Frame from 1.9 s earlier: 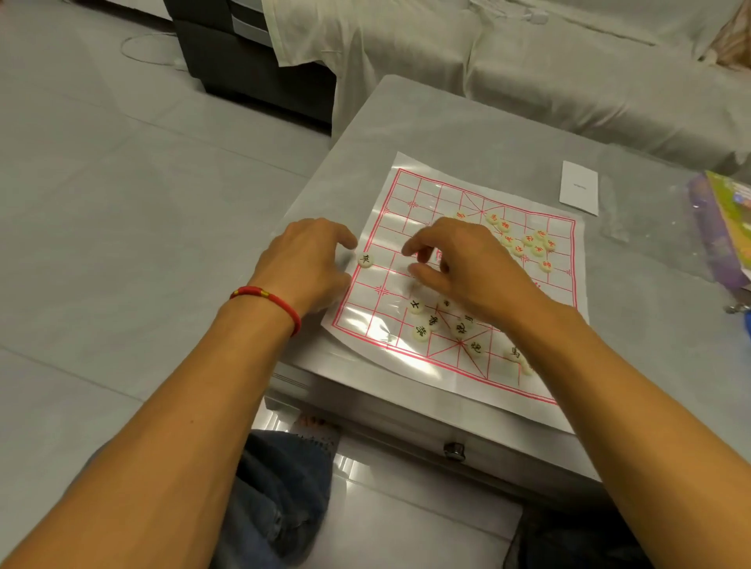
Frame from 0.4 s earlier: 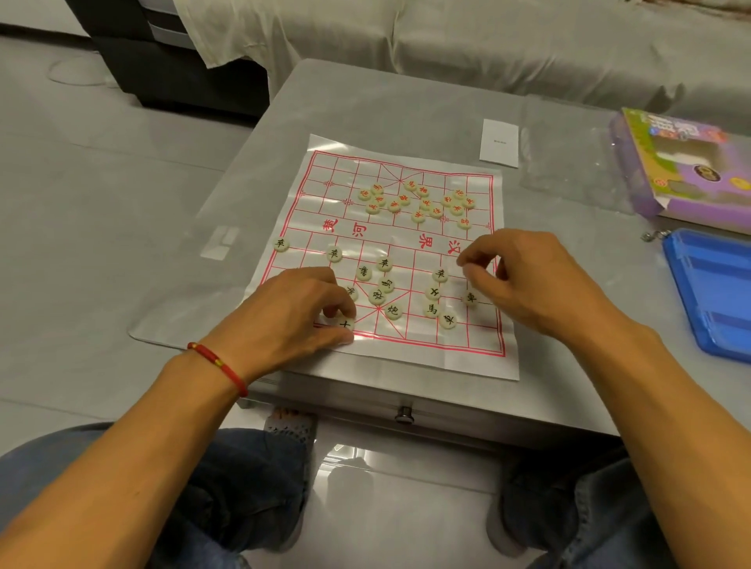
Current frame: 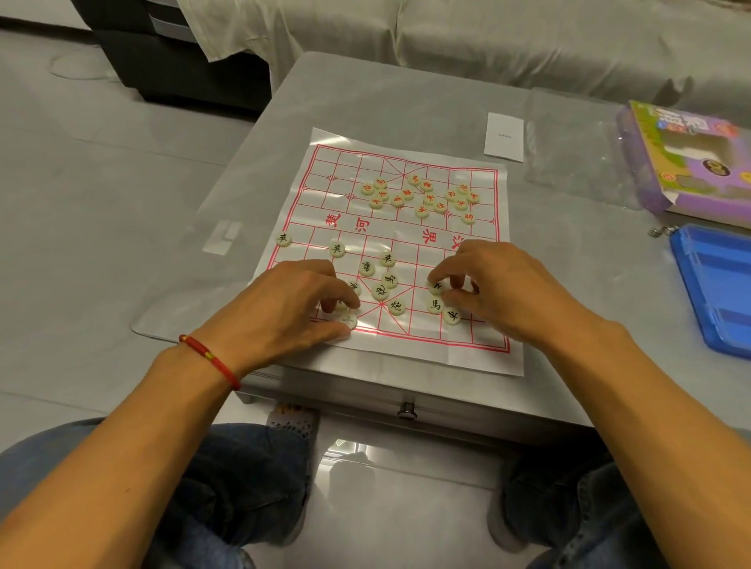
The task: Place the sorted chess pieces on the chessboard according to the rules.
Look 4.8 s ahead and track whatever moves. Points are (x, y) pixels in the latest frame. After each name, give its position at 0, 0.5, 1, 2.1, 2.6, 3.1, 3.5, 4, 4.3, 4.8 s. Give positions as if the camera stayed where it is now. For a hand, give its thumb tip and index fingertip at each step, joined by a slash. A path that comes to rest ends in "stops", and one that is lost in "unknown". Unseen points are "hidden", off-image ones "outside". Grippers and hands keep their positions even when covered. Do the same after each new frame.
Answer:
black advisor chess piece: (435, 286) (438, 287) (411, 332) stops
black general chess piece: (340, 306) (340, 306) (340, 306) (341, 300) (334, 304) (353, 293) (377, 322) (379, 330) stops
left hand: (356, 327)/(363, 296) (357, 325)/(362, 300) (356, 322)/(361, 295) (344, 307)/(349, 282) (339, 310)/(332, 291) (364, 300)/(345, 285) (400, 325)/(373, 314) (391, 340)/(389, 304) (391, 336)/(392, 307) (360, 331)/(363, 299)
right hand: (439, 294)/(427, 272) (436, 294)/(432, 271) (401, 338)/(401, 310) (410, 284)/(407, 269) (409, 286)/(407, 276) (392, 300)/(388, 281) (392, 318)/(390, 296) (413, 292)/(410, 287) (422, 289)/(418, 284) (408, 332)/(403, 308)

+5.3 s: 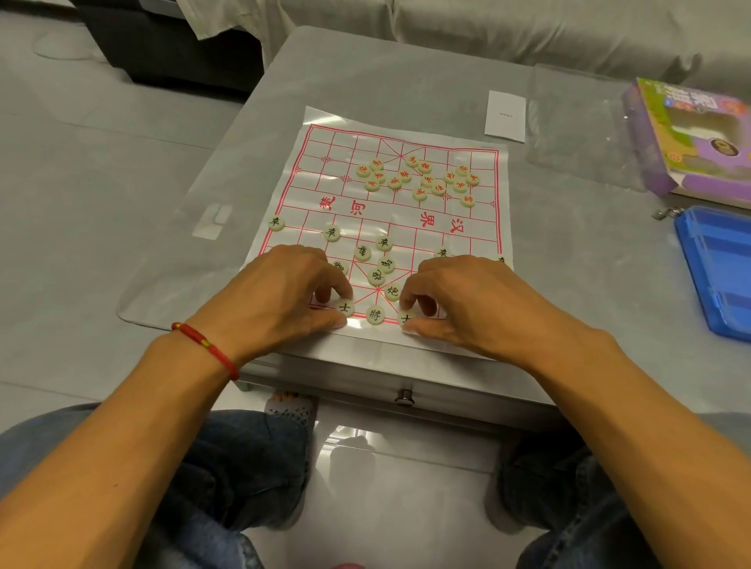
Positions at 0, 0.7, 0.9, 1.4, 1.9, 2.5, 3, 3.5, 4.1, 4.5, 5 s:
black chariot chess piece: hidden (452, 304) (454, 301) (512, 335) (515, 339) (512, 337) stops
black horse chess piece: (431, 293) (431, 293) (431, 293) (434, 298) (471, 332) stops
black horse chess piece: (386, 265) (386, 265) (386, 265) (386, 265) (386, 265) (386, 265) (386, 265) (386, 265) (392, 257) (474, 290) (281, 282)
left hand: (354, 315)/(357, 287) (386, 290)/(393, 261) (409, 294)/(414, 267) (448, 293)/(446, 276) (485, 332)/(482, 312) (484, 332)/(482, 310) (485, 330)/(484, 306) (362, 257)/(365, 239) (327, 243)/(326, 221) (339, 253)/(339, 230) (256, 238)/(270, 223)
right hand: (399, 319)/(397, 300) (455, 305)/(458, 278) (446, 304)/(451, 283) (499, 334)/(519, 326) (510, 346)/(508, 323) (504, 345)/(506, 322) (503, 344)/(508, 314) (431, 278)/(433, 258) (387, 264)/(378, 249) (463, 301)/(474, 281) (263, 284)/(280, 266)

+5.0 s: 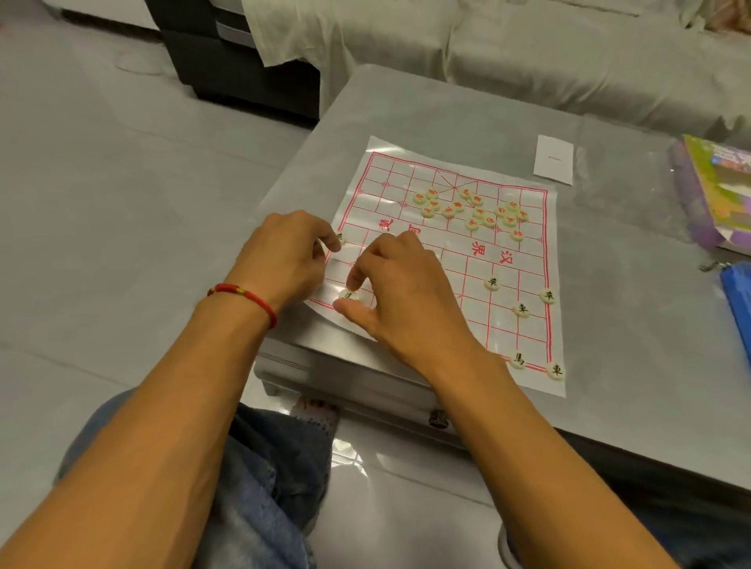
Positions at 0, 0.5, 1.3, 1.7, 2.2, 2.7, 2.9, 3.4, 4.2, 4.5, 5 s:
black horse chess piece: (347, 294) (339, 304) stops
black elephant chess piece: (420, 275) (420, 275) (420, 275) (418, 273) (367, 304) (367, 316) stops
black elephant chess piece: (397, 287) (397, 287) (397, 287) (397, 287) (397, 287) (397, 287) (397, 287) (397, 287) (495, 354) stops
left hand: (324, 251)/(336, 239) (315, 239)/(324, 230) (384, 272)/(383, 251) (382, 258)/(381, 240) (342, 235)/(346, 225) (345, 234)/(349, 223) (346, 234)/(349, 225) (341, 264)/(352, 244) (379, 276)/(384, 254) stops
right hand: (333, 294)/(347, 280) (326, 309)/(341, 286) (450, 271)/(453, 255) (409, 272)/(413, 257) (365, 309)/(351, 281) (356, 316)/(371, 297) (358, 309)/(365, 296) (411, 285)/(407, 264) (491, 365)/(482, 299) (489, 366)/(477, 309) (488, 357)/(486, 334)

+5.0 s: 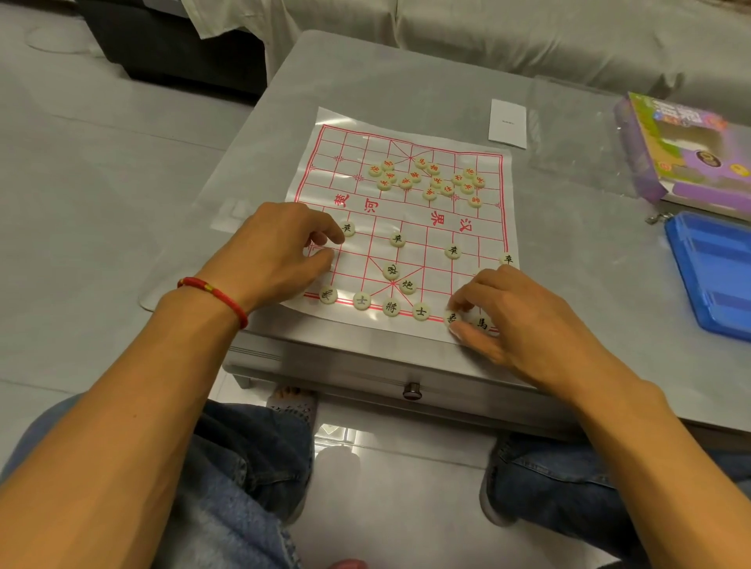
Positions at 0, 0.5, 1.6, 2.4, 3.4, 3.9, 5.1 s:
black cannon chess piece: (392, 271) (392, 271) (313, 242) stops
black cannon chess piece: (407, 286) (407, 286) (407, 286) (407, 286) (412, 271) (416, 269) (429, 274)
left hand: (337, 251)/(342, 232) (321, 232)/(329, 220) (270, 224)/(278, 209) (308, 235)/(311, 226) (314, 237)/(313, 229) (309, 237)/(318, 224) (318, 245)/(312, 217)
right hand: (450, 322)/(447, 300) (396, 270)/(395, 254) (310, 240)/(303, 224) (434, 271)/(430, 256) (400, 271)/(400, 257) (405, 270)/(403, 253) (420, 278)/(419, 260)

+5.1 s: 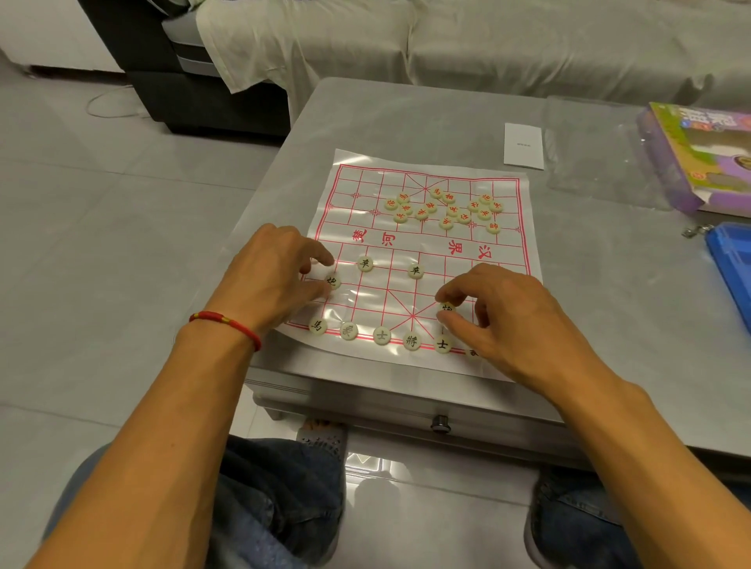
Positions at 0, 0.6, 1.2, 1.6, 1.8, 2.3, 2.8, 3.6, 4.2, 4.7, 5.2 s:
black cannon chess piece: (447, 307) (569, 314) (539, 310) (507, 305) (504, 306) (500, 304) hidden hidden (505, 304) stops
black chariot chess piece: (508, 303) (508, 303) (502, 302) (373, 276) (327, 275) (302, 302) (290, 317) stops
left hand: (336, 282)/(330, 255) (521, 302)/(527, 277) (508, 303)/(516, 288) (380, 288)/(384, 255) (334, 285)/(333, 251) (310, 311)/(309, 276) (298, 322)/(301, 280) (297, 325)/(304, 282) (316, 311)/(320, 276) (335, 309)/(335, 280) (402, 250)/(407, 226)
right hand: (437, 312)/(436, 293) (555, 329)/(553, 285) (527, 319)/(527, 282) (501, 313)/(497, 280) (494, 311)/(492, 279) (498, 315)/(498, 291) (449, 319)/(439, 297) (416, 332)/(405, 323) (515, 313)/(509, 291) (507, 321)/(505, 297) (520, 249)/(517, 231)

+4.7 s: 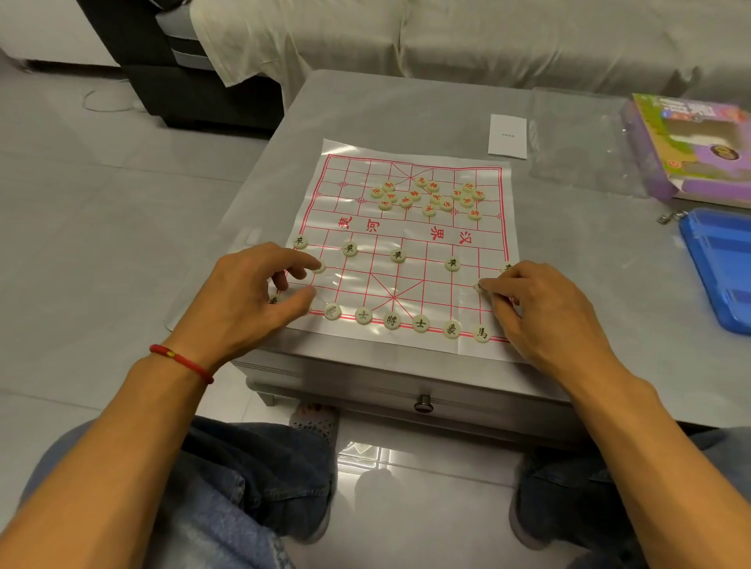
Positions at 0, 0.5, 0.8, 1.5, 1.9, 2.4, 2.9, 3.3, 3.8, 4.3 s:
red general chess piece: (474, 215) (474, 215) (475, 209) (418, 154) (419, 161) stops
left hand: (317, 289)/(318, 262) (382, 233)/(388, 211) (400, 177)/(398, 161) (349, 163)/(354, 166) (339, 166)/(356, 166) (348, 167)/(352, 156) (330, 159)/(347, 154) (319, 144)/(331, 145) (317, 157)/(318, 140) (313, 158)/(319, 148)
right hand: (483, 301)/(483, 280) (496, 233)/(495, 216) (464, 209)/(473, 206) (415, 158)/(408, 146) (419, 163)/(413, 144) (413, 166)/(411, 153) (412, 164)/(410, 154) (422, 160)/(419, 150) (442, 186)/(439, 179) (420, 174)/(412, 167)

